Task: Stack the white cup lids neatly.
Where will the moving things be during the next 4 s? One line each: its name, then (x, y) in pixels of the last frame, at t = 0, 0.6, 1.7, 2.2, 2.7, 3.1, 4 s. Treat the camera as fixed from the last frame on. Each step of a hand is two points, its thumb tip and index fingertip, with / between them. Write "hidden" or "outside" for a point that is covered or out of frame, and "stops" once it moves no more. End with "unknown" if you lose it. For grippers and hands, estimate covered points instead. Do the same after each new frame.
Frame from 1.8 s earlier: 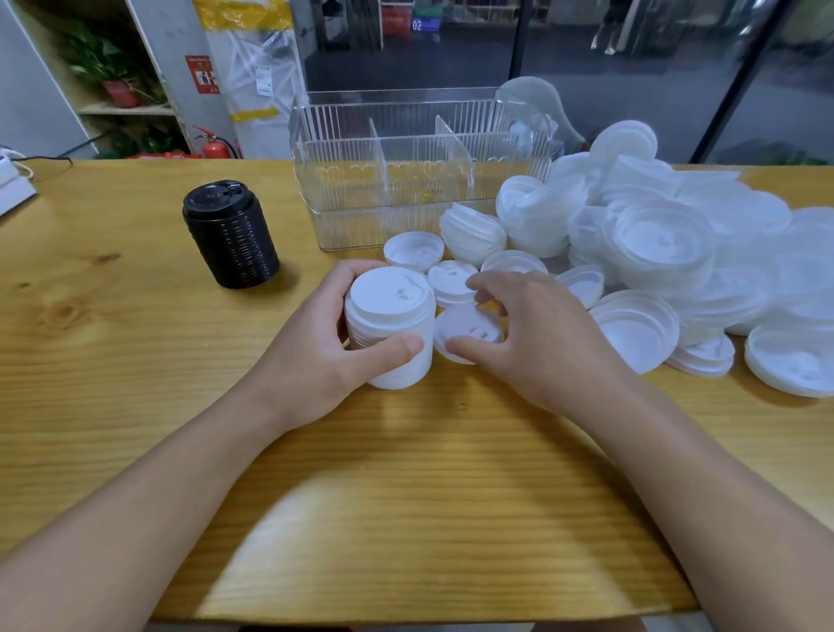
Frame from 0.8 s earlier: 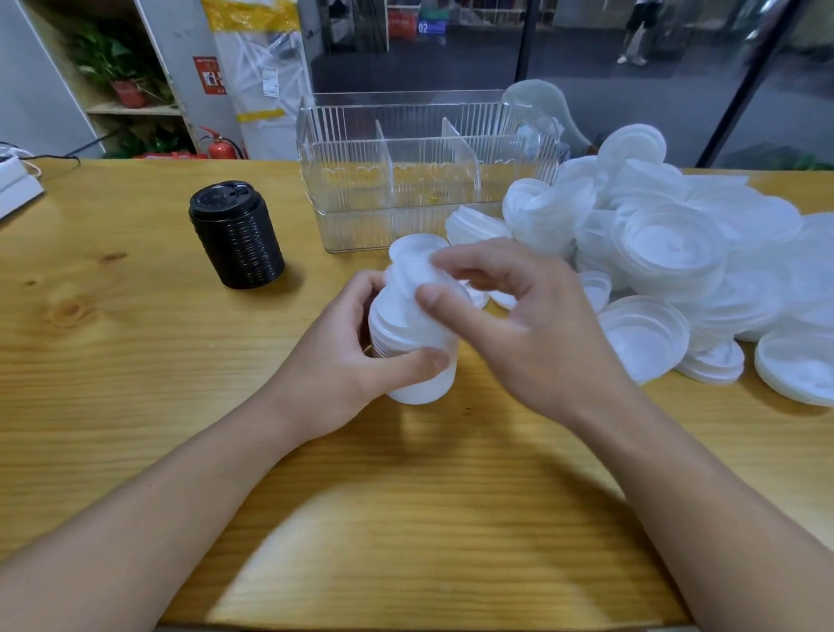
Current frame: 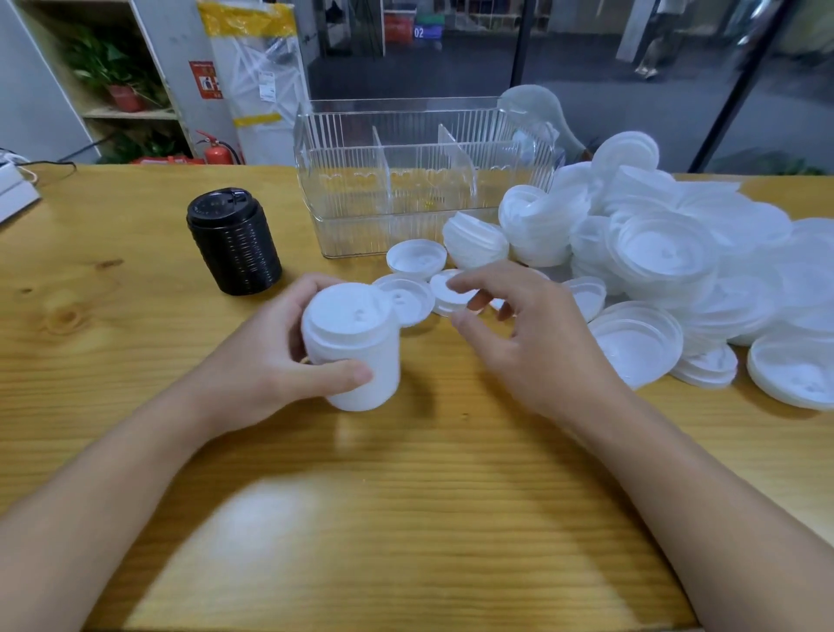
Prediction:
stack of white cup lids: (353, 347) (343, 322) (388, 306) (405, 318) (407, 319) (380, 311) (374, 310)
white cup lid: (404, 300) (416, 265) (467, 245) (403, 278) (406, 283) hidden hidden
white cup lid: (451, 292) (451, 292) (451, 292) (451, 292) (451, 292) (452, 290) (448, 330)
left hand: (367, 378)/(359, 304) (360, 346)/(347, 285) (414, 307)/(391, 256) (434, 331)/(403, 273) (439, 335)/(406, 272) (410, 325)/(369, 230) (392, 309)/(374, 254)
right hand: (457, 313)/(452, 289) (442, 270)/(445, 282) (468, 266)/(484, 238) (402, 296)/(412, 260) (401, 297)/(412, 261) (469, 313)/(457, 276) (456, 348)/(451, 267)

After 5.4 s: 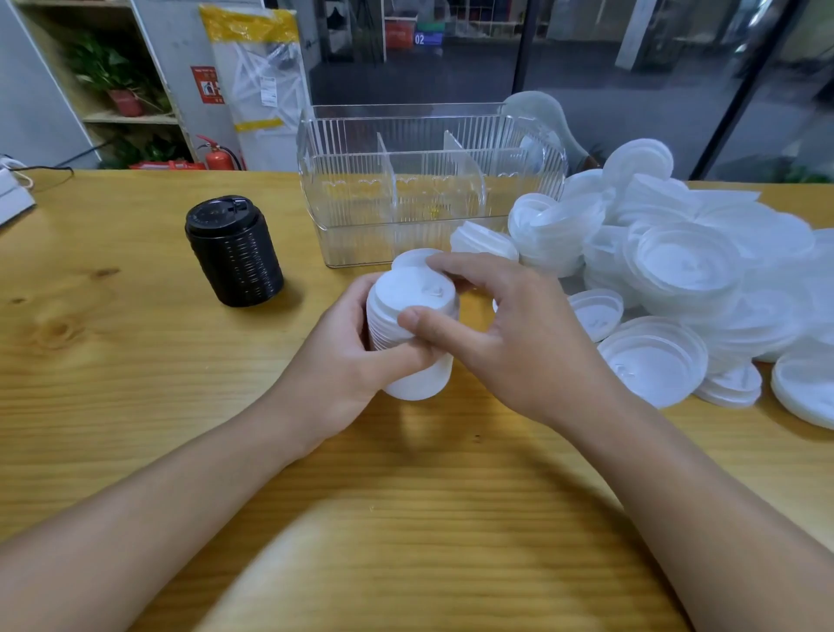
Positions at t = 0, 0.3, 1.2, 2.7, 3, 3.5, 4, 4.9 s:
stack of white cup lids: (413, 335) (414, 332) (401, 326) (406, 326) (407, 325) (405, 327) (370, 313) (370, 318)
white cup lid: hidden (522, 307) (474, 328) (406, 279) (407, 280) (405, 282) hidden hidden
white cup lid: (417, 258) (417, 258) (417, 258) hidden hidden hidden (424, 268) (446, 310)
left hand: (434, 350)/(416, 291) (443, 337)/(410, 266) (424, 321)/(402, 268) (433, 333)/(411, 277) (436, 333)/(412, 276) (436, 335)/(412, 277) (402, 318)/(362, 236) (384, 292)/(374, 255)
right hand: (409, 308)/(430, 275) (500, 295)/(514, 282) (503, 284)/(481, 288) (413, 304)/(416, 259) (415, 308)/(412, 262) (418, 311)/(414, 256) (449, 315)/(438, 267) (449, 325)/(463, 328)

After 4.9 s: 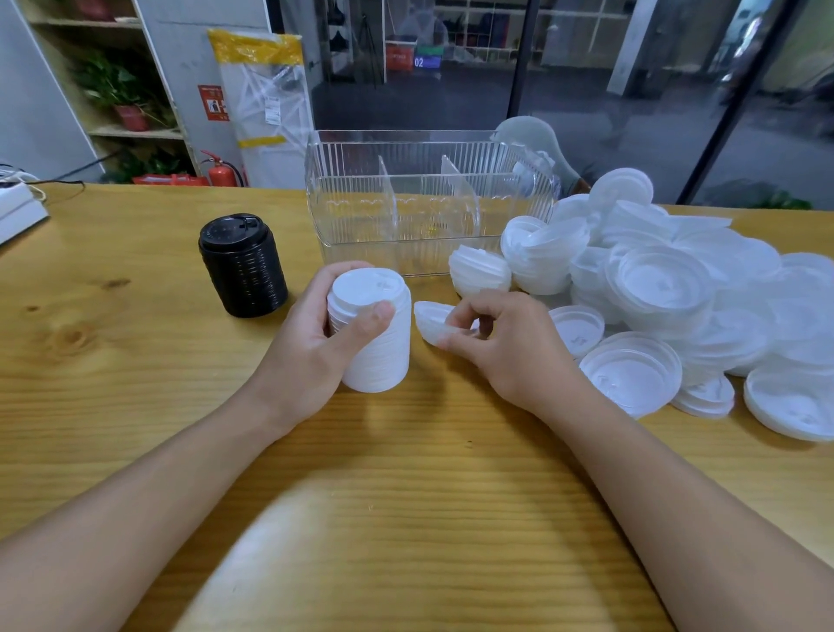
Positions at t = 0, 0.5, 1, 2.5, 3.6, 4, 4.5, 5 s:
stack of white cup lids: (371, 330) (379, 334) (380, 335) (404, 348) (393, 342) (392, 339) (404, 344) (414, 345)
white cup lid: (442, 323) (455, 330) (456, 329) (404, 307) hidden hidden hidden hidden
white cup lid with dark mark: hidden hidden (439, 352) (439, 352) (454, 340) (456, 345) (436, 268) (414, 301)
left hand: (385, 306)/(376, 271) (395, 316)/(387, 276) (398, 320)/(387, 279) (423, 362)/(406, 296) (410, 332)/(397, 277) (409, 336)/(395, 276) (428, 339)/(411, 288) (436, 348)/(418, 296)
right hand: (445, 338)/(457, 341) (487, 295)/(479, 309) (437, 344)/(462, 314) (426, 342)/(423, 263) (464, 318)/(467, 303) (447, 362)/(460, 305) (442, 278)/(441, 257) (412, 317)/(423, 271)

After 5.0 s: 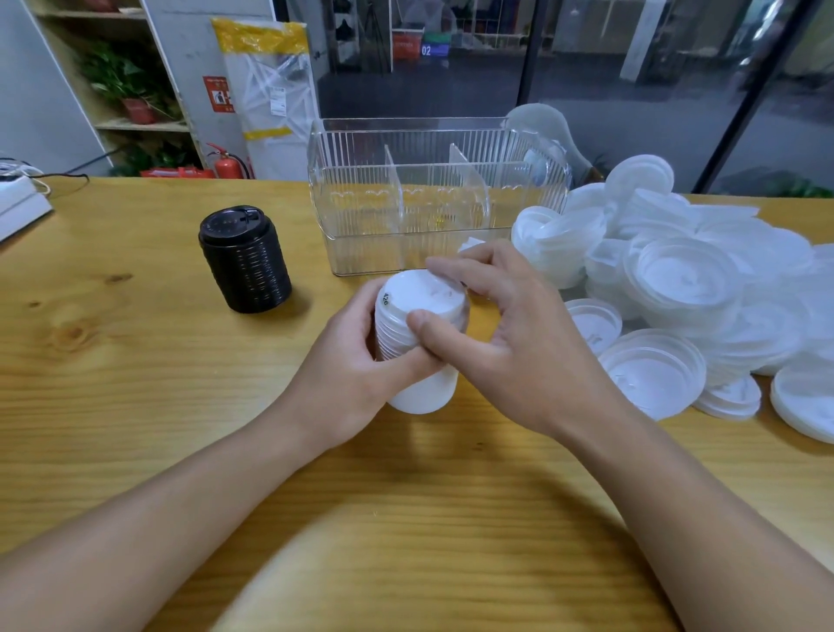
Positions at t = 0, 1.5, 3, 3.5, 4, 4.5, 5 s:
stack of white cup lids: (421, 343) (390, 322) (392, 325) (414, 341) (410, 339) (389, 328) (384, 325)
white cup lid: hidden (483, 252) (474, 297) (415, 289) (410, 293) hidden hidden
left hand: (444, 346)/(425, 292) (409, 317)/(393, 260) (412, 323)/(397, 263) (425, 346)/(417, 288) (422, 348)/(413, 285) (399, 307)/(392, 256) (392, 298)/(390, 261)
right hand: (419, 314)/(431, 264) (468, 291)/(496, 242) (458, 311)/(481, 270) (436, 307)/(418, 280) (451, 298)/(433, 256) (455, 344)/(463, 343) (473, 332)/(488, 301)

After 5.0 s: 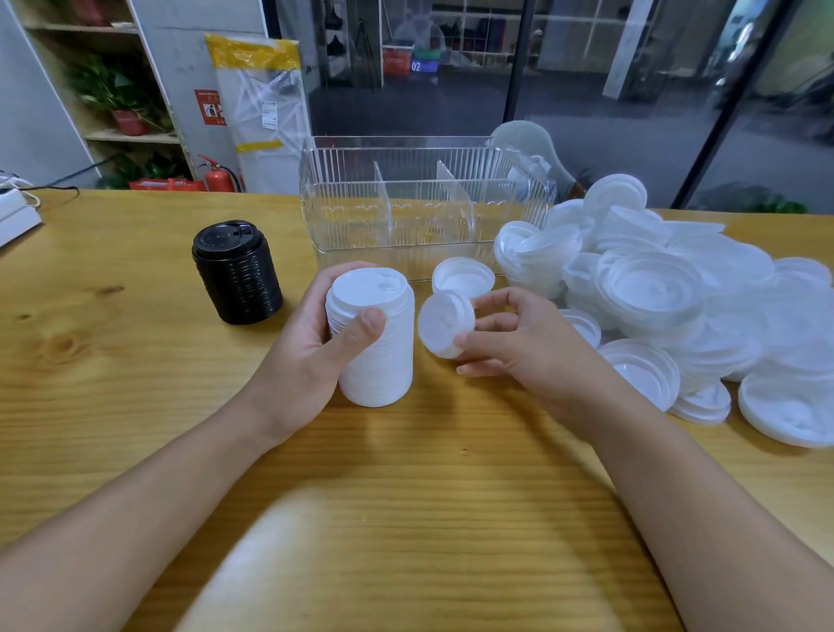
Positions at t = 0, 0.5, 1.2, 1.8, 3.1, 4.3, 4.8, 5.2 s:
stack of white cup lids: (373, 336) (371, 336) (380, 341) (406, 352) (387, 341) (403, 351) (407, 353) (368, 335)
white cup lid: (446, 323) (451, 342) (463, 282) (402, 302) hidden hidden hidden hidden
white cup lid: (463, 278) (463, 278) (463, 278) (463, 278) (464, 304) (418, 271) (405, 301) hidden
white cup lid: hidden hidden hidden hidden (449, 334) hidden hidden (425, 321)
left hand: (380, 310)/(378, 274) (383, 312)/(375, 273) (397, 335)/(387, 287) (428, 351)/(413, 295) (409, 342)/(392, 287) (425, 351)/(406, 296) (426, 353)/(412, 295) (389, 336)/(373, 281)
right hand: (458, 342)/(472, 312) (449, 356)/(477, 336) (459, 292)/(475, 268) (405, 314)/(406, 286) (481, 303)/(486, 259) (442, 283)/(425, 255) (416, 320)/(400, 280) (441, 333)/(437, 306)

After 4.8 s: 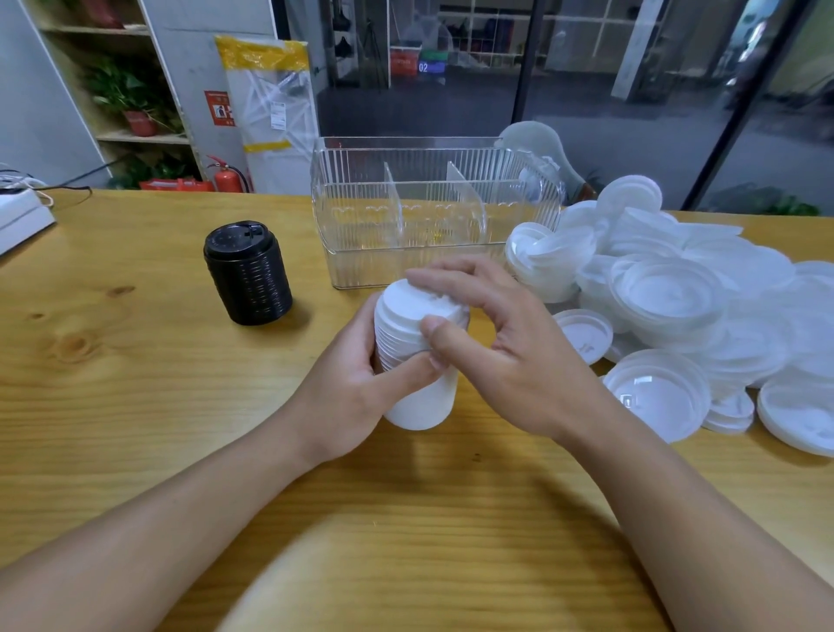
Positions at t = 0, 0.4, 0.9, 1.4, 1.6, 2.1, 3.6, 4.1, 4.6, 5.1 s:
stack of white cup lids: (420, 356) (380, 337) (377, 336) (380, 337) (382, 339) (382, 340) (417, 354) (420, 356) (387, 344) (375, 337)
white cup lid: hidden (437, 323) (445, 324) (479, 325) (469, 358) (467, 370) (420, 300) (421, 303) hidden hidden
left hand: (439, 356)/(424, 297) (402, 339)/(385, 283) (398, 336)/(386, 283) (400, 340)/(388, 289) (401, 340)/(392, 289) (401, 340)/(394, 289) (444, 356)/(425, 293) (441, 349)/(430, 289) (405, 339)/(395, 285) (399, 319)/(374, 260)
right hand: (430, 323)/(413, 282) (453, 336)/(450, 308) (447, 354)/(457, 351) (492, 290)/(502, 274) (466, 324)/(456, 324) (446, 392)/(472, 321) (434, 307)/(423, 283) (437, 315)/(418, 290) (463, 317)/(449, 293) (463, 338)/(464, 343)

